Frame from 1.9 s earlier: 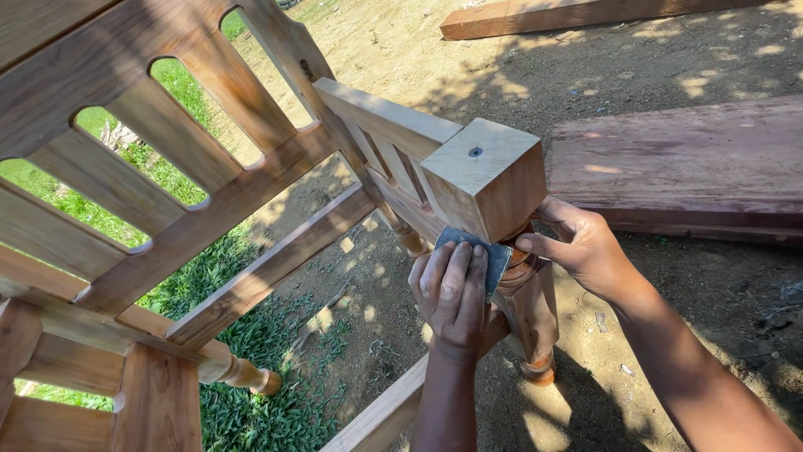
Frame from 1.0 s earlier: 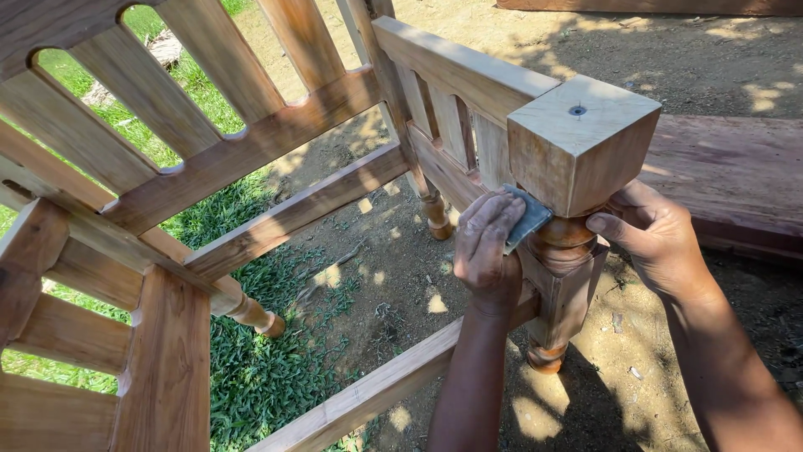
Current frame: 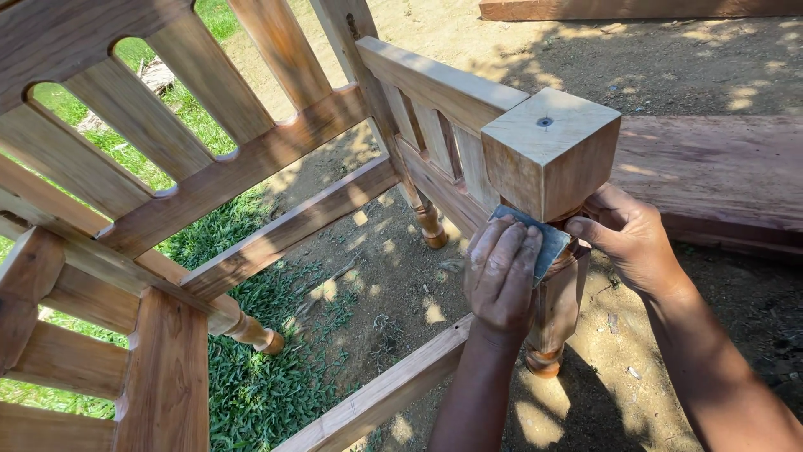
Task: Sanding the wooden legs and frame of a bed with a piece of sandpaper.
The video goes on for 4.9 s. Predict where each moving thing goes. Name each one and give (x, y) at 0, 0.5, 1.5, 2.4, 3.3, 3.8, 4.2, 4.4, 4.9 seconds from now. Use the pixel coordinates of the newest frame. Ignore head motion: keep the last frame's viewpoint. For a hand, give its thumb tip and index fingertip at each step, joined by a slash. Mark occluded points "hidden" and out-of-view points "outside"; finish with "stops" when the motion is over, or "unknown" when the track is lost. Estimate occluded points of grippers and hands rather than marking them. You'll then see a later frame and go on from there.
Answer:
folded gray sandpaper: (537, 242) (517, 228) (546, 257) (524, 254) (565, 246) (630, 174) (596, 179) (576, 183) (581, 205)
left hand: (532, 232)/(528, 227) (532, 233)/(525, 221) (529, 292)/(513, 237) (453, 248)/(433, 223) (365, 258)/(350, 239) (368, 261)/(353, 242) (372, 260)/(358, 240) (377, 261)/(365, 241) (381, 263)/(371, 244)
right hand: (572, 225)/(568, 181) (575, 229)/(574, 184) (579, 260)/(573, 248) (546, 239)/(533, 251) (581, 219)/(567, 225) (641, 176)/(642, 148) (592, 215)/(586, 198) (591, 213)/(583, 192) (598, 220)/(590, 194)

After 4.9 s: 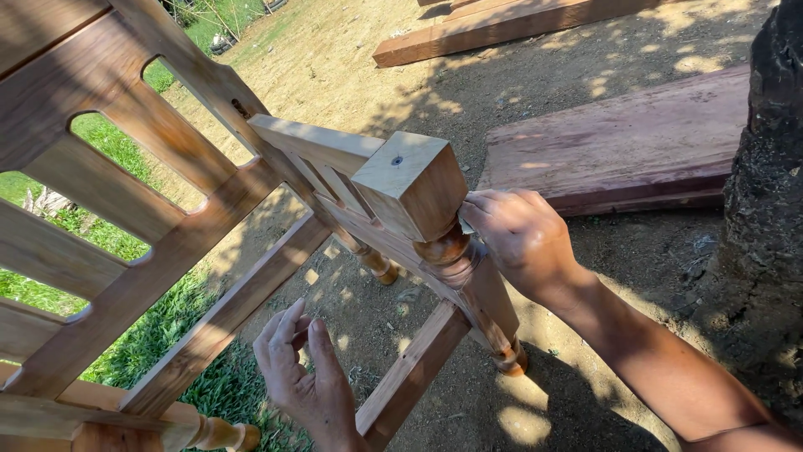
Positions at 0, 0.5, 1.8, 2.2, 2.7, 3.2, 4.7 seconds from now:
folded gray sandpaper: (465, 220) (457, 218) (474, 194) (472, 193) (472, 197) (472, 207) (474, 194)
left hand: (314, 324)/(298, 309) (304, 327)/(288, 311) (279, 342)/(259, 329) (286, 337)/(265, 326) (292, 341)/(271, 329) (303, 334)/(286, 322) (305, 340)/(279, 328)
right hand: (484, 228)/(468, 210) (469, 240)/(454, 226) (471, 212)/(468, 214) (471, 212)/(465, 210) (490, 211)/(478, 203) (484, 206)/(475, 201) (463, 220)/(461, 218)

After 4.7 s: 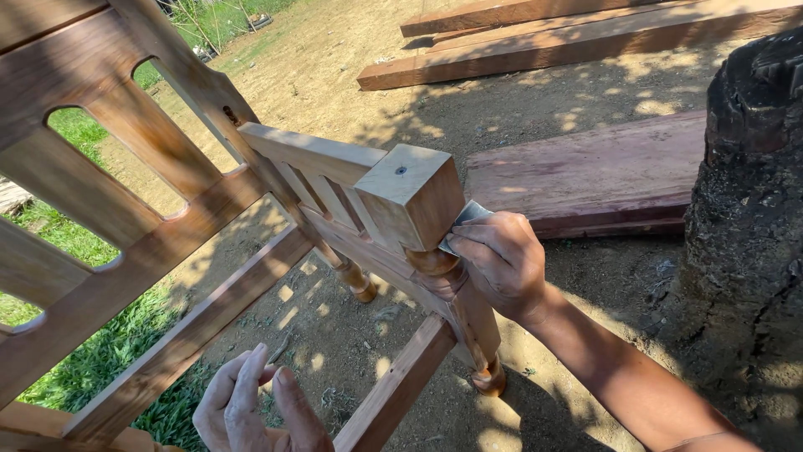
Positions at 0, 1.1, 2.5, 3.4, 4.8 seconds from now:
folded gray sandpaper: (465, 222) (475, 207) (453, 233) (506, 222) (323, 301)
left hand: (286, 365)/(260, 351) (220, 424)/(186, 417) (203, 451)/(176, 446) (256, 387)/(235, 384) (324, 300)/(319, 283)
right hand: (454, 247)/(454, 245) (478, 226)/(469, 229) (456, 249)/(446, 250) (498, 216)/(494, 200) (382, 314)/(373, 280)

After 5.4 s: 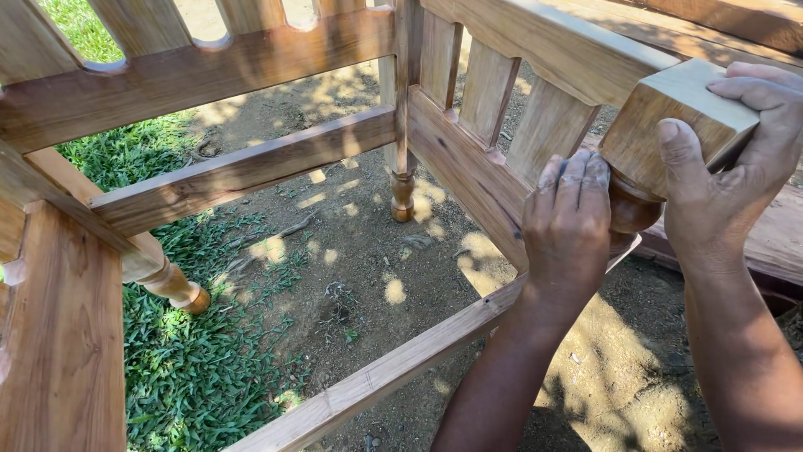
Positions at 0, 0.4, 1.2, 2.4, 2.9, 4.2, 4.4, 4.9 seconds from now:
folded gray sandpaper: hidden hidden (603, 180) (582, 179) (584, 178) (600, 227) (586, 249) (605, 263)
left hand: (602, 190)/(595, 158) (603, 187)/(596, 167) (604, 200)/(596, 178) (577, 189)/(585, 159) (579, 185)/(596, 154) (560, 240)/(585, 210) (563, 246)/(585, 223) (570, 227)/(568, 183)
right hand: (662, 140)/(718, 108) (662, 140)/(716, 103) (651, 141)/(704, 108) (646, 142)/(703, 105) (665, 133)/(694, 101) (687, 150)/(727, 110) (704, 247)/(744, 207) (639, 278)/(650, 270)

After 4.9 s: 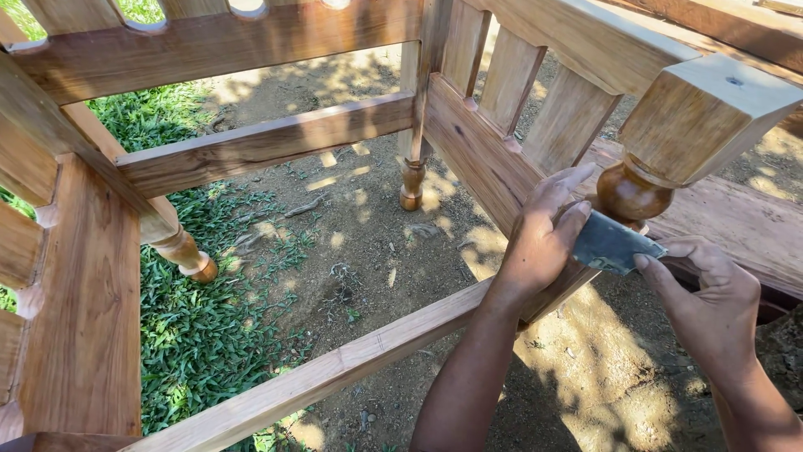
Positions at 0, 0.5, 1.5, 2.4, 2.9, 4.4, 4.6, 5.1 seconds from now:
folded gray sandpaper: (615, 245) (558, 216) (651, 257) (558, 245) (549, 241) (631, 224) (638, 228) (640, 241)
left hand: (585, 207)/(586, 167) (544, 232)/(512, 145) (626, 164)/(632, 155) (545, 250)/(543, 242) (529, 246)/(522, 232) (627, 240)/(631, 204) (630, 241)/(640, 205) (632, 239)/(642, 205)
right hand: (646, 262)/(656, 255) (589, 227)/(597, 217) (688, 257)/(692, 257) (592, 264)/(585, 248) (596, 261)/(582, 222) (666, 223)/(652, 221) (676, 224)/(662, 217) (718, 212)/(707, 203)

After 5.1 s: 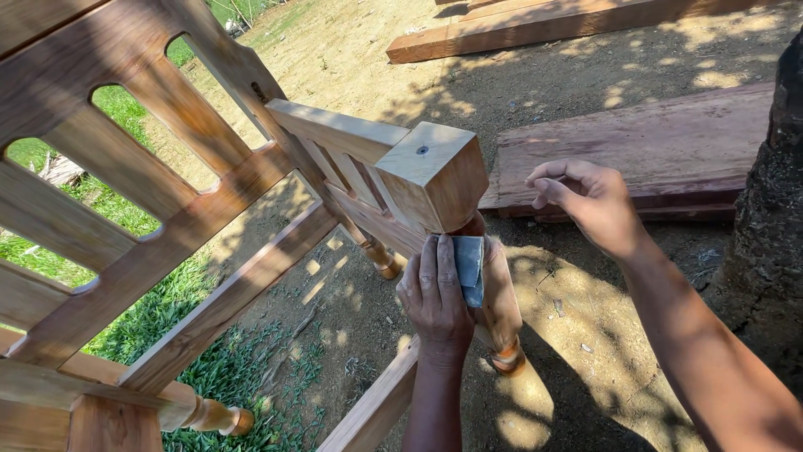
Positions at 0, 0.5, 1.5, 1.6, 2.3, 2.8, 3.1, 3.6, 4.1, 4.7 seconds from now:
folded gray sandpaper: (463, 266) (477, 263) (476, 266) (483, 279) (469, 261) (471, 268) (466, 261) (465, 270) (467, 274) (467, 260)
left hand: (461, 265)/(441, 239) (465, 269)/(453, 237) (479, 283)/(460, 243) (481, 289)/(463, 250) (448, 267)/(454, 238) (451, 273)/(458, 243) (446, 270)/(457, 240) (445, 275)/(455, 245) (446, 278)/(454, 247) (446, 270)/(448, 244)
right hand: (544, 185)/(535, 179) (586, 302)/(593, 300) (580, 309)/(586, 301) stops

